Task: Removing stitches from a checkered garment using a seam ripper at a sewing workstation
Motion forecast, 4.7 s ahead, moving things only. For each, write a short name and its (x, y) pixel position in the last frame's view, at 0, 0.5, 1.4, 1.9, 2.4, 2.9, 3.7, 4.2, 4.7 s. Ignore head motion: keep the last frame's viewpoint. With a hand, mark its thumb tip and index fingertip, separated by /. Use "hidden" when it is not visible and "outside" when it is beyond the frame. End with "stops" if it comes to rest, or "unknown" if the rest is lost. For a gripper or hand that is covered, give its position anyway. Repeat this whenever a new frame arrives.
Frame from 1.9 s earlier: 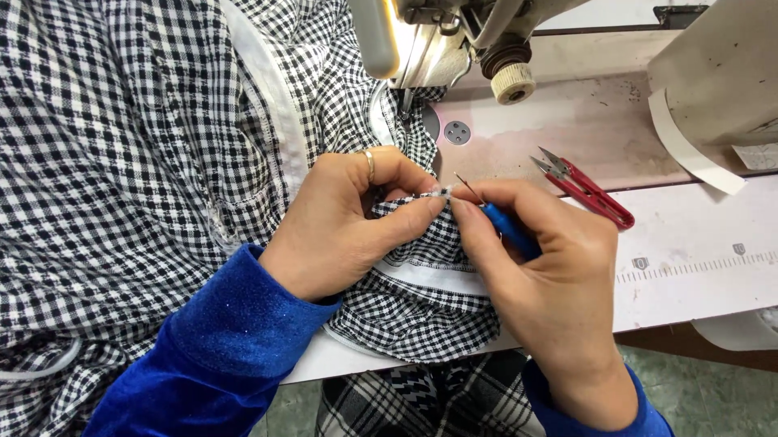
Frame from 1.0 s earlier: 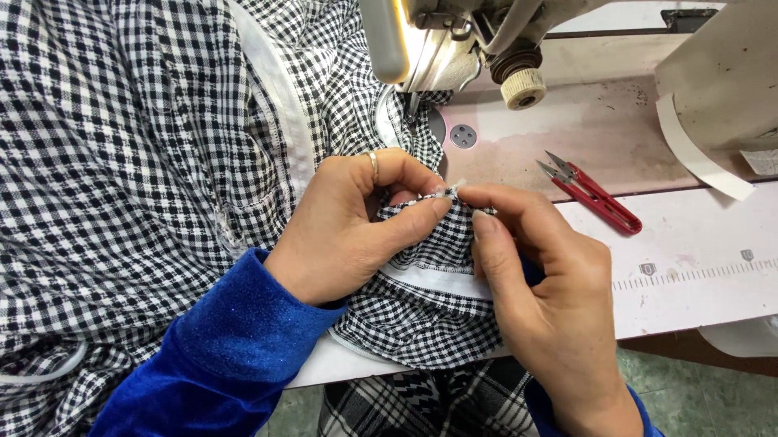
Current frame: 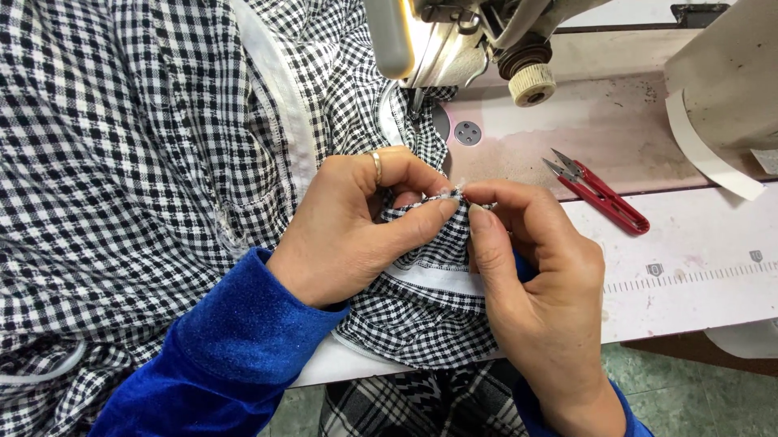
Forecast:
blue seam ripper: (523, 265) (489, 173) (524, 213) (610, 171) (610, 161) (626, 203) outside (555, 259) outside
black-and-white checkered garment: (213, 186) (214, 184) (216, 184) (218, 178) (214, 180) (219, 176) (228, 166) (191, 186) (258, 198)
left hand: (454, 205)/(448, 206) (452, 207)/(447, 207) (455, 213)/(457, 210) (455, 215)/(454, 210) (458, 221)/(452, 209) (451, 226)/(445, 215) (442, 243)/(439, 233) (455, 231)/(445, 225) (591, 280)/(594, 267)
right hand: (477, 214)/(466, 194) (500, 175)/(492, 183) (480, 198)/(493, 205) (559, 157)/(579, 163) (556, 139)/(558, 167) (570, 201)/(564, 202) outside (532, 270)/(528, 271) (740, 306)/(724, 315)

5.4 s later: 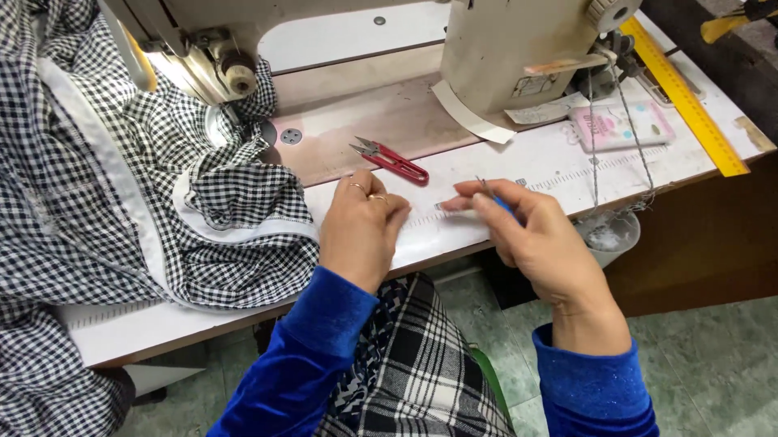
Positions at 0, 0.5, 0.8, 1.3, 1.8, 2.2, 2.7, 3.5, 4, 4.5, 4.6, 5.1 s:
blue seam ripper: (502, 205) (457, 212) (459, 208) (481, 200) (449, 213) (456, 214) (525, 213) (664, 211) outside (407, 166) (373, 158) (328, 222)
black-and-white checkered garment: (97, 194) (97, 194) (97, 194) (97, 194) (97, 194) (97, 194) (97, 194) (97, 194) (97, 194) (97, 194) (97, 194) (43, 189)
left hand: (407, 209)/(404, 206) (406, 214)/(410, 204) (416, 211)/(419, 206) (408, 241)/(416, 200) (406, 220)/(406, 197) (415, 210)/(418, 200) (473, 237)/(472, 179) (449, 237)/(465, 206) (452, 229)/(462, 203) (244, 219)/(257, 200) (194, 182)/(205, 164) (227, 179)/(283, 170)
right hand: (476, 196)/(454, 190) (445, 217)/(439, 210) (441, 203)/(432, 207) (479, 201)/(467, 193) (451, 214)/(440, 211) (462, 211)/(450, 211) (528, 220)/(521, 205) (670, 205)/(660, 209) outside (420, 174)/(400, 157) (385, 175)/(371, 152) (278, 220)/(279, 204)

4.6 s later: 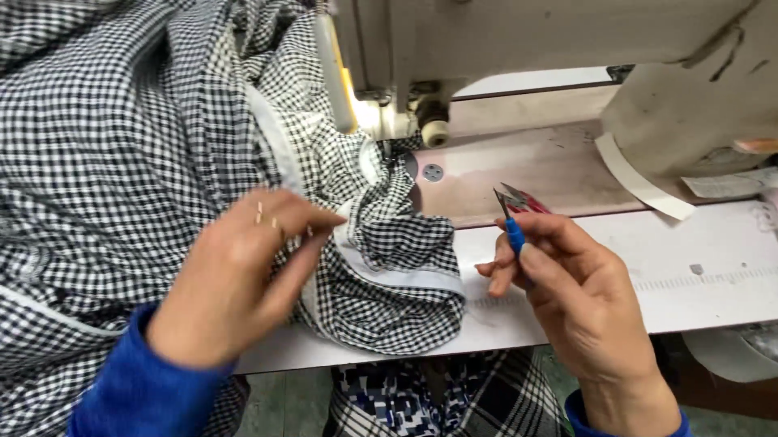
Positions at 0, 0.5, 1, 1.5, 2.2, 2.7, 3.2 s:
blue seam ripper: (514, 233) (447, 292) (458, 265) (447, 231) (419, 248) (397, 261) (395, 261)
black-and-white checkered garment: (188, 188) (124, 215) (121, 196) (133, 177) (142, 182) (135, 179) (143, 180)
left hand: (323, 243)/(336, 224) (334, 222)/(392, 218) (321, 210)/(333, 212) (346, 213)/(349, 209) (350, 229)/(344, 222) (346, 224)/(355, 222) (342, 224)/(356, 219)
right hand: (528, 256)/(511, 225) (390, 281)/(390, 260) (404, 252)/(414, 251) (398, 224)/(409, 225) (418, 208)/(408, 194) (364, 239)/(366, 213) (363, 238)/(363, 213)

